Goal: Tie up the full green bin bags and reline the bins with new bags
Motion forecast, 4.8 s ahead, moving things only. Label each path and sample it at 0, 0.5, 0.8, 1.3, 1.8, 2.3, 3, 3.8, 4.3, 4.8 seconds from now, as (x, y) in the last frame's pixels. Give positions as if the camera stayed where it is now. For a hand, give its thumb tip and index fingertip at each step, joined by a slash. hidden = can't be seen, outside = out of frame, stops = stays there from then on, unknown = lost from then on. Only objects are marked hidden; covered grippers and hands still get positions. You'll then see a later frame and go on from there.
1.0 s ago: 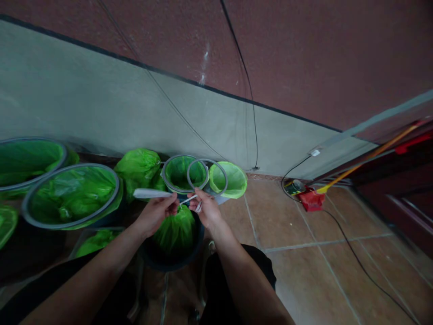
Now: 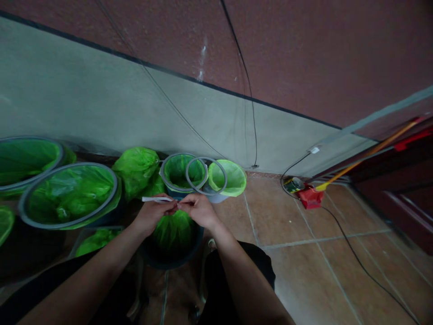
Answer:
full green bin bag with white drawstring: (174, 231) (174, 234) (177, 233) (176, 235) (176, 234) (174, 236) (174, 234) (169, 239) (158, 248) (131, 197)
left hand: (180, 202)/(175, 204) (176, 207)/(179, 206) (179, 205)/(179, 205) (183, 205)/(180, 206) (180, 204)/(179, 205) (182, 212)/(179, 213) (173, 214)/(171, 218) (174, 223)/(179, 219) (173, 196)/(172, 206) (114, 180)/(134, 192)

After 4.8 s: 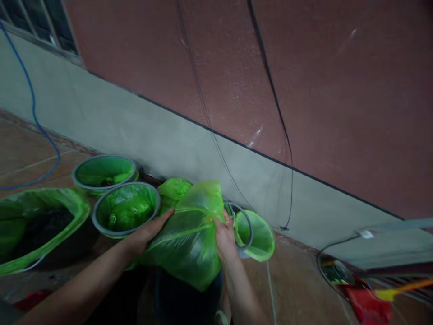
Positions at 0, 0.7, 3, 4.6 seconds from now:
full green bin bag with white drawstring: (189, 235) (172, 186) (157, 186) (157, 186)
crumpled empty green bag: hidden hidden (167, 238) (190, 232)
left hand: (174, 211)/(180, 224) (171, 210)/(167, 204) (115, 274)/(110, 274) (103, 276)/(99, 272)
right hand: (211, 218)/(211, 209) (188, 192)/(193, 182) (189, 214)/(194, 213) (194, 225)/(197, 224)

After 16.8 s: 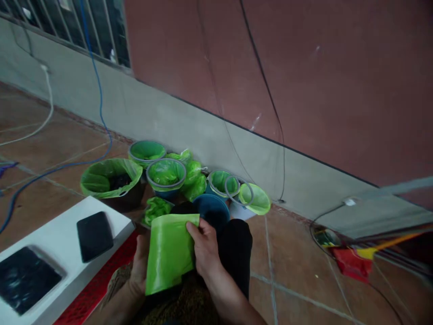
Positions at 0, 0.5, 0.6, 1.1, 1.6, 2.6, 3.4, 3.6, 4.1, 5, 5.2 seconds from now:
roll of new green bin bags: (169, 251) (192, 262) (195, 267) (210, 272) (212, 276) (209, 279) (213, 279) stops
left hand: (147, 238)/(180, 226) (146, 230)/(172, 227) (156, 237)/(170, 231) (191, 250)/(184, 225) (204, 260)/(205, 244) (209, 246)/(207, 253) (213, 242)/(209, 248) (216, 252)/(214, 255) (214, 253)/(206, 260) (210, 258)/(212, 255) (211, 257)/(210, 260)
right hand: (187, 224)/(184, 223) (257, 241)/(252, 240) (263, 248)/(259, 248) (285, 265)/(282, 268) (230, 241)/(227, 231) (209, 249)/(206, 252) (210, 254)/(208, 250) (213, 257)/(212, 255) (214, 257)/(216, 260) (216, 268)/(214, 250) (218, 268)/(214, 254)

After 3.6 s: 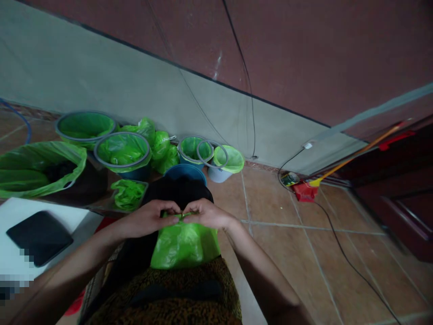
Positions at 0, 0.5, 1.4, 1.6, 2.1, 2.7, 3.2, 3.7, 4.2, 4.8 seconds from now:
left hand: (181, 218)/(182, 222) (181, 220)/(175, 228) (178, 225)/(181, 222) (178, 224)/(179, 227) (180, 225)/(182, 230) (171, 224)/(179, 225) (184, 219)/(186, 219) (184, 218)/(182, 217) (186, 225)/(191, 204) (180, 236)/(185, 229)
right hand: (181, 224)/(181, 222) (184, 223)/(186, 225) (189, 231)/(186, 216) (190, 231)/(186, 220) (193, 226)/(184, 214) (188, 221)/(186, 223) (187, 222)/(184, 224) (187, 221)/(188, 223) (189, 229)/(188, 226) (187, 233)/(185, 219)

